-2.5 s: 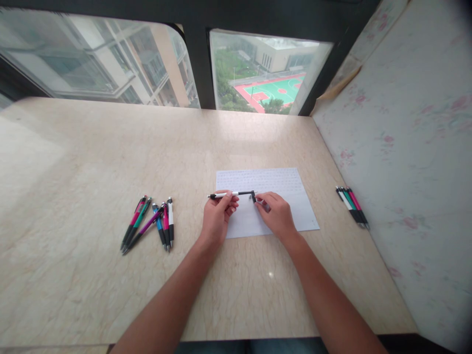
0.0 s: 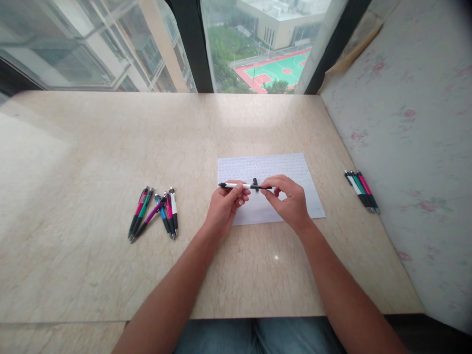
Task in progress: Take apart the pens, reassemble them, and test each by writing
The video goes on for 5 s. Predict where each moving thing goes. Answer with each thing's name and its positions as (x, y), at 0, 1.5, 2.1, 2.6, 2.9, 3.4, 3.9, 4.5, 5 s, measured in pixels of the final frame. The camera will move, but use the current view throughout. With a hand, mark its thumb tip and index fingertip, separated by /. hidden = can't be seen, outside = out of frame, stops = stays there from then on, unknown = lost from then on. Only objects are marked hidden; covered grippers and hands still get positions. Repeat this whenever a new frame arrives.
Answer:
black inner pen tube: (260, 187) (274, 179) (272, 186) (272, 178) (261, 182) (257, 183) stops
thin black ink refill: hidden (258, 179) (254, 187) (247, 178) (245, 181) (255, 185) (258, 183) (253, 179) (255, 186)
left hand: (243, 186)/(245, 186) (235, 183)/(236, 183) (243, 188)/(245, 188) (232, 182)/(234, 182) (235, 183)/(236, 183) (242, 185)/(243, 184) (244, 184)/(243, 183) (236, 181)/(236, 181) (243, 184)/(242, 183)
right hand: (263, 191)/(261, 187) (278, 183)/(277, 180) (274, 189)/(276, 187) (274, 183)/(270, 179) (272, 191)/(261, 179) (267, 186)/(266, 182) (270, 184)/(269, 180) (270, 181)/(267, 179) (264, 190)/(258, 190)

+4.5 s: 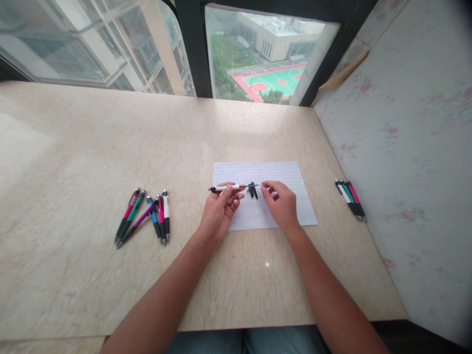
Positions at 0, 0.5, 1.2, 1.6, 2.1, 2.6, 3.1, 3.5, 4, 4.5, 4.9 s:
white pen barrel with black clip: (224, 188) (228, 190) (222, 188) (235, 194) (235, 193) (228, 189) (234, 192) (270, 178) (264, 187) stops
left hand: (233, 186)/(232, 186) (240, 190)/(239, 189) (232, 186)/(230, 186) (246, 195)/(244, 196) (243, 194)/(243, 194) (237, 190)/(237, 190) (245, 195)/(242, 194) (243, 194)/(242, 189) (236, 190)/(239, 192) (227, 186)/(232, 195) (226, 185)/(232, 193)
right hand: (266, 188)/(263, 185) (260, 196)/(254, 196) (269, 190)/(265, 187) (254, 193)/(247, 198) (256, 194)/(252, 193) (269, 189)/(265, 188) (249, 203)/(246, 196) (277, 188)/(277, 188) (281, 185)/(281, 195) (290, 183)/(289, 194) (287, 182)/(286, 194)

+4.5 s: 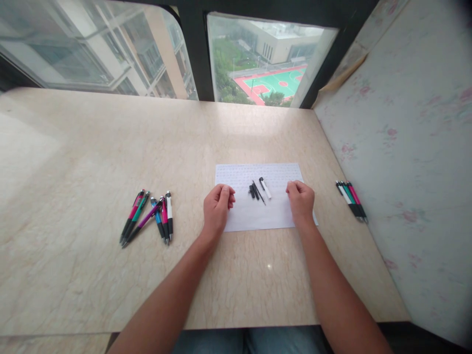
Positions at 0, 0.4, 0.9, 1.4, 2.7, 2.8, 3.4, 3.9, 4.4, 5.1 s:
white pen barrel with black clip: (265, 188) (265, 188) (265, 187) (241, 193) (233, 189) (232, 188) (239, 192) (235, 191) (226, 186) (219, 183)
thin black ink refill: (259, 192) (259, 192) (259, 192) (259, 192) (259, 192) (259, 192) (259, 192) (259, 192) (258, 190) (249, 189)
left hand: (229, 187)/(233, 196) (228, 186)/(233, 194) (231, 187)/(236, 191) (246, 194)/(247, 197) (235, 188)/(239, 192) (235, 187)/(239, 192) (243, 193)/(245, 194) (238, 190)/(241, 193) (227, 184)/(228, 189) (222, 183)/(224, 186)
right hand: (290, 184)/(289, 195) (288, 184)/(286, 195) (271, 196)/(273, 195) (255, 203)/(253, 203) (266, 198)/(265, 200) (266, 196)/(265, 199) (258, 198)/(254, 198) (268, 192)/(265, 191) (267, 201)/(267, 203) (266, 195)/(264, 196)

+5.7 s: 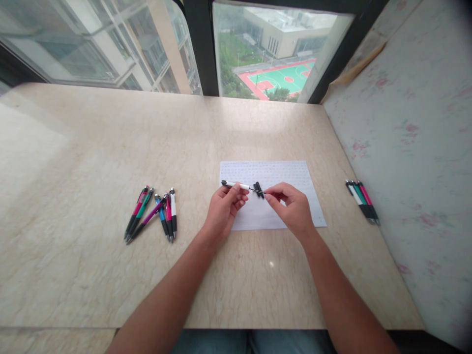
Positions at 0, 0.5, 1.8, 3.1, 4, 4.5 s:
thin black ink refill: (257, 191) (261, 193) (249, 183) (254, 186) stops
right hand: (267, 196)/(266, 196) (272, 192)/(277, 204) (268, 196)/(264, 193) (279, 188)/(280, 188) (275, 190)/(277, 189) (274, 191)/(275, 191)

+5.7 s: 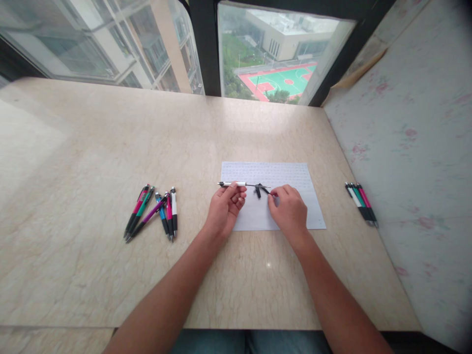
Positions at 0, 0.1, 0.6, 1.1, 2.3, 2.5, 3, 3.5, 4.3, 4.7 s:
white pen barrel with black clip: (232, 184) (232, 184) (228, 182) (235, 185) (241, 188) (241, 188) (240, 188) (241, 188) (244, 188) (229, 182)
black inner pen tube: (264, 189) (267, 184) (275, 185) (266, 188) (265, 193) (264, 193) (263, 193) (264, 194) (266, 195) (251, 183)
left hand: (238, 184)/(239, 187) (238, 184)/(238, 186) (234, 182)/(234, 184) (241, 185)/(242, 187) (248, 189)/(249, 189) (249, 189)/(249, 189) (249, 189)/(249, 190) (250, 190)/(249, 191) (252, 192)/(252, 190) (235, 182)/(236, 184)
right hand: (272, 195)/(271, 197) (274, 193)/(274, 194) (286, 187)/(285, 186) (277, 191)/(276, 190) (273, 192)/(272, 202) (273, 193)/(270, 199) (273, 192)/(272, 200) (273, 193)/(272, 208) (273, 189)/(274, 213) (263, 195)/(266, 195)

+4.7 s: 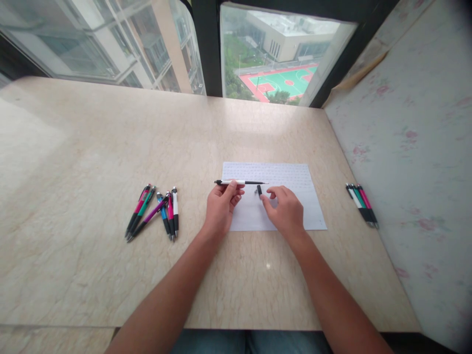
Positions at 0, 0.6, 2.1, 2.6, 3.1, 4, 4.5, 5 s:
white pen barrel with black clip: (230, 182) (229, 182) (232, 182) (230, 184) (233, 183) (239, 186) (241, 187) (246, 188)
black rubber grip sleeve: (260, 191) (274, 182) (255, 183) (252, 184) (256, 184) (262, 190) (266, 191) (267, 200)
silver cone pen tip: (256, 192) (256, 192) (256, 192) (267, 187) (272, 185) (272, 192) (274, 194) (277, 208)
left hand: (237, 182)/(238, 184) (235, 181)/(236, 184) (239, 183)/(240, 184) (237, 183)/(237, 186) (238, 184)/(240, 185) (247, 188)/(246, 187) (248, 187)/(248, 187) (255, 193)/(252, 193)
right hand: (265, 195)/(268, 195) (278, 189)/(281, 188) (267, 196)/(264, 184) (270, 190)/(267, 189) (276, 188)/(274, 186) (276, 190)/(271, 190) (275, 190)/(276, 204) (261, 202)/(258, 197)

